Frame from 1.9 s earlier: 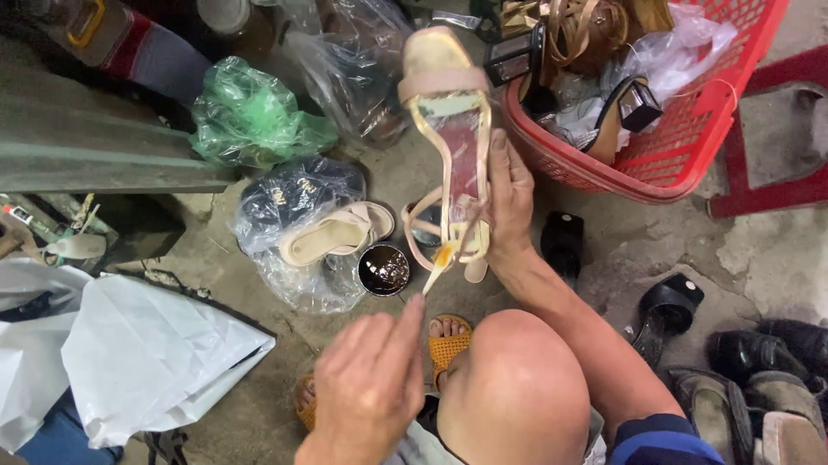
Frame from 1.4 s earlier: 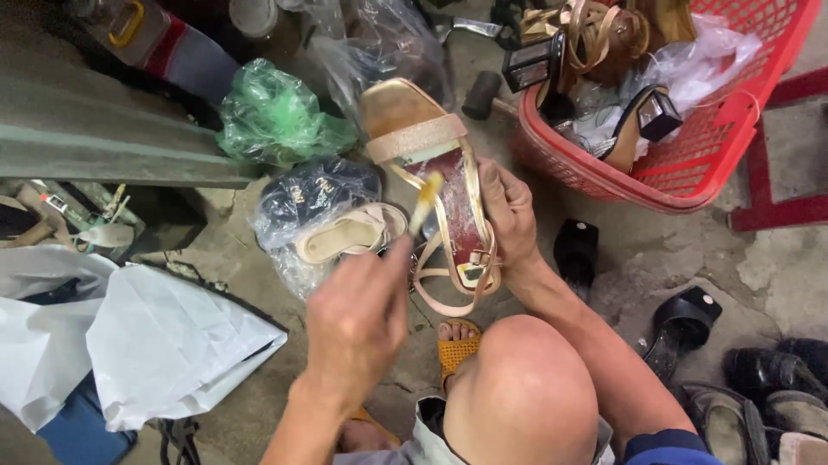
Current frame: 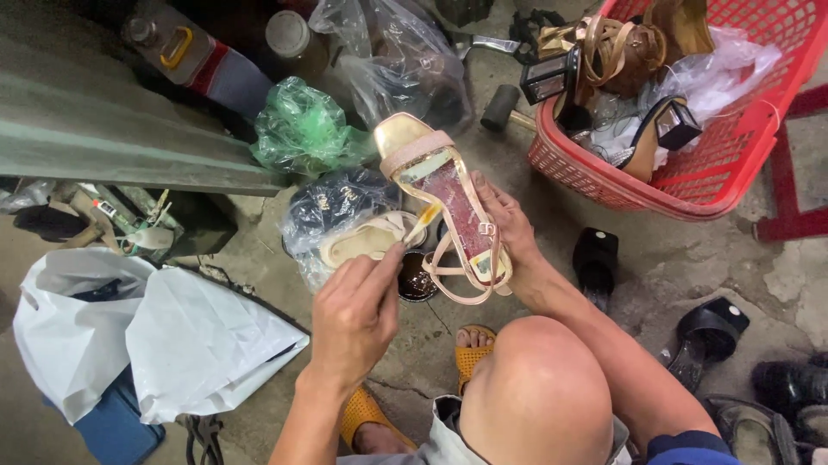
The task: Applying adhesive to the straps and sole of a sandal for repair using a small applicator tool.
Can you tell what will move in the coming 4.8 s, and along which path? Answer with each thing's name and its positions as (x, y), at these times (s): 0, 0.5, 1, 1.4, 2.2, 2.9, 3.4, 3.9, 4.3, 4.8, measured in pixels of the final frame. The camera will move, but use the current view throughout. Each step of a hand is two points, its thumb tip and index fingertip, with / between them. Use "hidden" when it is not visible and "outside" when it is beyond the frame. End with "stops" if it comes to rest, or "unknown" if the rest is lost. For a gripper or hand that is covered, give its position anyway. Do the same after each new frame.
pink strappy heeled sandal: (442, 200) (417, 243) (435, 145) (511, 233) (503, 389) (698, 281) (686, 259) stops
glue applicator toothbrush: (410, 238) (397, 242) (184, 288) (245, 282) (433, 212) hidden hidden (339, 232) (395, 236) (384, 311)
left hand: (387, 273)/(405, 251) (376, 280)/(392, 263) (152, 342)/(155, 314) (225, 316)/(231, 290) (406, 229)/(412, 213) unknown
right hand: (477, 175)/(462, 197) (432, 209)/(419, 232) (480, 112)/(426, 116) (543, 225)/(511, 224) (529, 363)/(499, 363) (703, 284)/(686, 281) (683, 290)/(661, 275) (678, 321)/(653, 300) (562, 294)/(550, 310) (521, 231)/(538, 241)

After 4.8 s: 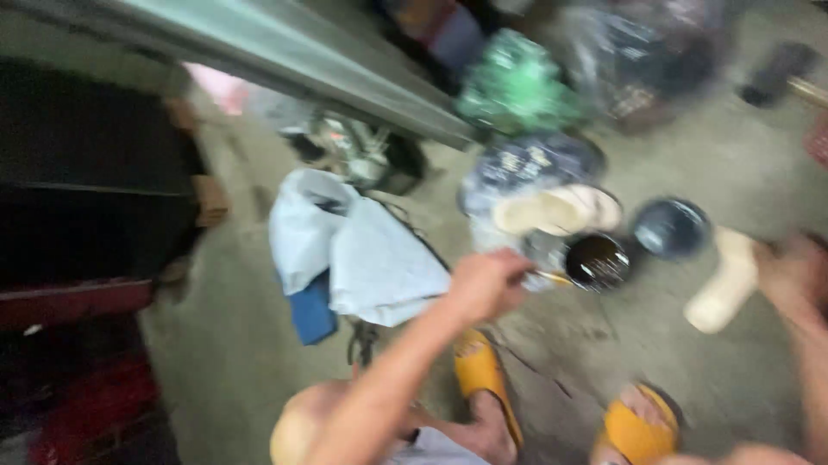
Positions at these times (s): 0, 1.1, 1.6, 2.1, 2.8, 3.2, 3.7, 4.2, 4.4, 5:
glue applicator toothbrush: (546, 275) (584, 260) (582, 261) (592, 265) (578, 274) (636, 303) (571, 293) (633, 321) (651, 355) (637, 386)
beige insole with grey underside: (727, 280) (690, 313) (701, 281) (699, 255) (744, 269) outside outside outside outside outside
left hand: (518, 290)/(536, 270) (574, 272)/(577, 273) (570, 276)/(572, 277) (587, 273)/(593, 272) (559, 281)/(568, 276) (606, 320)/(616, 299) (547, 306)/(562, 298) (595, 348)/(610, 321) (604, 369)/(628, 352) (591, 392)/(622, 384)
right hand: (751, 242)/(777, 260) (689, 357)/(704, 337) (676, 318)/(679, 301) (685, 299)/(694, 283) (708, 294)/(701, 278) (810, 289)/(787, 260) outside/(810, 302) (800, 347)/(760, 319) (825, 356)/(786, 318) (790, 348)/(767, 326)

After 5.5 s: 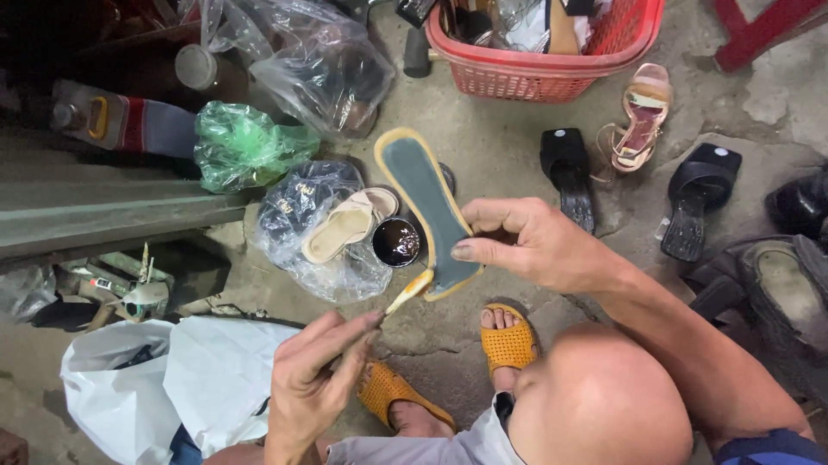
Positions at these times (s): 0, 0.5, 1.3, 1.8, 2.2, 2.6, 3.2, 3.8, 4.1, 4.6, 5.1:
glue applicator toothbrush: (396, 302) (398, 280) (431, 287) (440, 273) (432, 235) (439, 266) (428, 244) (420, 249) (413, 249) (413, 250) (400, 256)
beige insole with grey underside: (430, 213) (427, 235) (445, 196) (462, 174) (484, 171) (479, 176) (465, 230) (471, 244) (465, 255) (460, 271) (462, 268)
left hand: (371, 341)/(378, 312) (372, 324)/(379, 296) (401, 313)/(416, 296) (414, 304)/(427, 286) (411, 269)/(419, 245) (415, 296)/(430, 271) (406, 280)/(412, 251) (391, 285)/(403, 262) (385, 284)/(396, 260) (392, 287)/(393, 262) (377, 290)/(380, 268)
right hand: (457, 254)/(447, 250) (462, 258)/(451, 271) (469, 216)/(452, 229) (479, 205)/(470, 191) (481, 198)/(466, 181) (480, 200)/(464, 181) (481, 244)/(463, 249) (489, 253)/(462, 239) (486, 261)/(455, 239) (479, 275)/(448, 245) (481, 273)/(450, 245)

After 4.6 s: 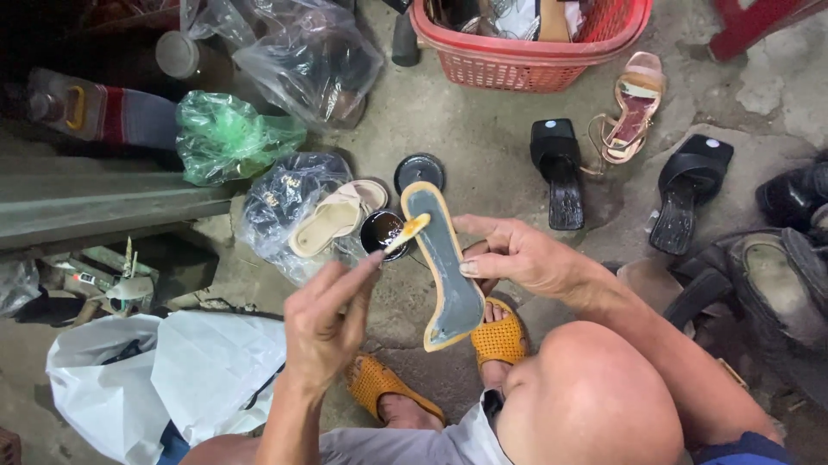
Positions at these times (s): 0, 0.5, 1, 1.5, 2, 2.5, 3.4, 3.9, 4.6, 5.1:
glue applicator toothbrush: (393, 244) (380, 250) (375, 253) (400, 250) (384, 229) (404, 234) (373, 226) (371, 210) (393, 223) (346, 245)
beige insole with grey underside: (442, 265) (445, 262) (443, 235) (435, 262) (443, 268) (450, 268) (455, 262) (455, 256) (463, 248) (468, 174)
left hand: (372, 283)/(372, 257) (358, 285)/(359, 263) (361, 290)/(355, 264) (374, 285)/(382, 260) (372, 266)/(370, 241) (373, 272)/(395, 246) (363, 263)/(368, 242) (352, 246)/(363, 227) (381, 252)/(392, 235) (347, 260)/(349, 246)
right hand: (462, 269)/(431, 239) (464, 268)/(433, 238) (461, 249)/(436, 222) (452, 266)/(421, 235) (444, 248)/(424, 228) (441, 246)/(423, 205) (455, 241)/(438, 217) (455, 242)/(443, 228) (465, 226)/(458, 211) (489, 188)/(489, 178)

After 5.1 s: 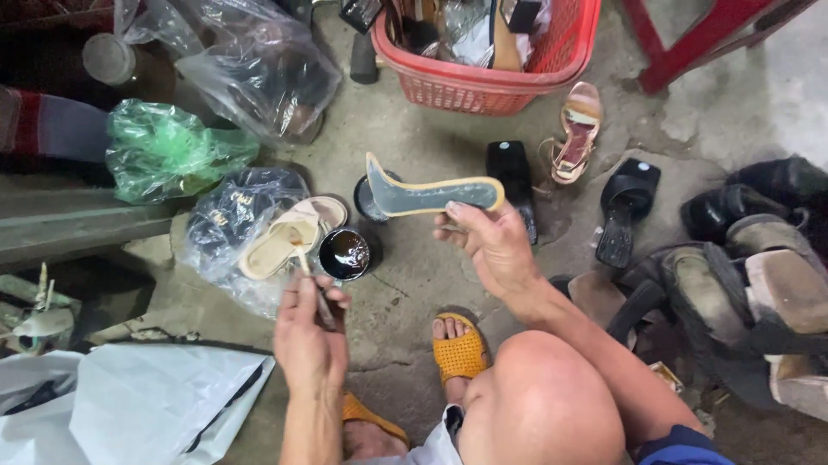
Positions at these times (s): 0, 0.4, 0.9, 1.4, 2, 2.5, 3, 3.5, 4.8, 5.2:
glue applicator toothbrush: (305, 269) (336, 243) (345, 241) (379, 245) (415, 241) (358, 217) (379, 243) (384, 275) (386, 233) (379, 239)
beige insole with grey underside: (431, 196) (409, 211) (396, 232) (425, 231) (433, 243) (434, 248) (427, 244) (438, 224) (422, 238) (422, 233)
left hand: (306, 284)/(309, 269) (355, 239)/(369, 231) (384, 246)/(380, 249) (381, 288)/(358, 250) (393, 282)/(401, 259) (337, 261)/(351, 238) (349, 281)/(364, 257) (354, 313)/(368, 288) (368, 276)/(380, 251) (348, 275)/(370, 252)
right hand: (451, 210)/(451, 201) (434, 226)/(434, 214) (406, 262)/(396, 225) (423, 241)/(423, 226) (430, 246)/(421, 219) (429, 256)/(426, 226) (427, 248)/(421, 221) (435, 226)/(433, 201) (420, 251)/(422, 235) (423, 242)/(416, 228)

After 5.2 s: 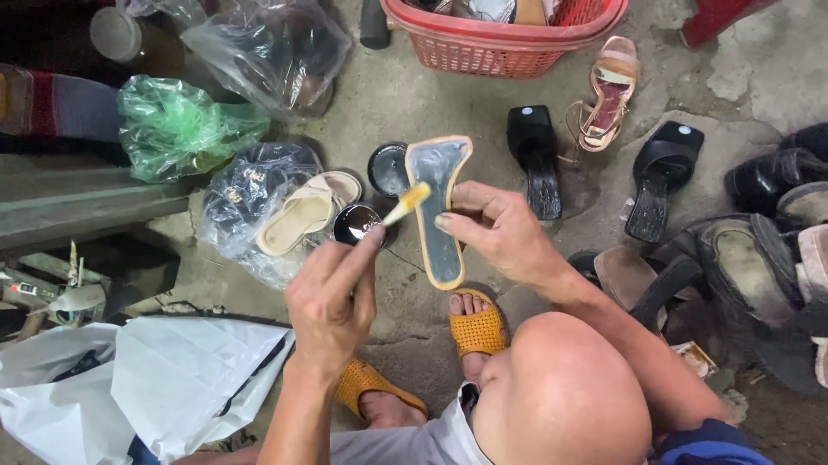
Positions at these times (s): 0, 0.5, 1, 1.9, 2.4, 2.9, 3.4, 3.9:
glue applicator toothbrush: (391, 217) (395, 262) (409, 254) (406, 255) (384, 241) (386, 232) (379, 231) (389, 244)
beige insole with grey underside: (437, 211) (446, 199) (451, 183) (453, 188) (436, 213) (431, 227) (423, 234) (423, 226)
left hand: (360, 255)/(382, 231) (362, 296)/(376, 272) (380, 288)/(395, 263) (390, 288)/(391, 267) (366, 281)/(373, 260) (371, 268)/(377, 248) (363, 270)/(358, 248) (366, 281)/(375, 258)
right hand: (438, 220)/(430, 205) (445, 210)/(438, 197) (449, 200)/(444, 183) (452, 203)/(449, 183) (435, 223)/(431, 205) (433, 240)/(422, 206) (428, 245)/(410, 213) (435, 224)/(413, 221)

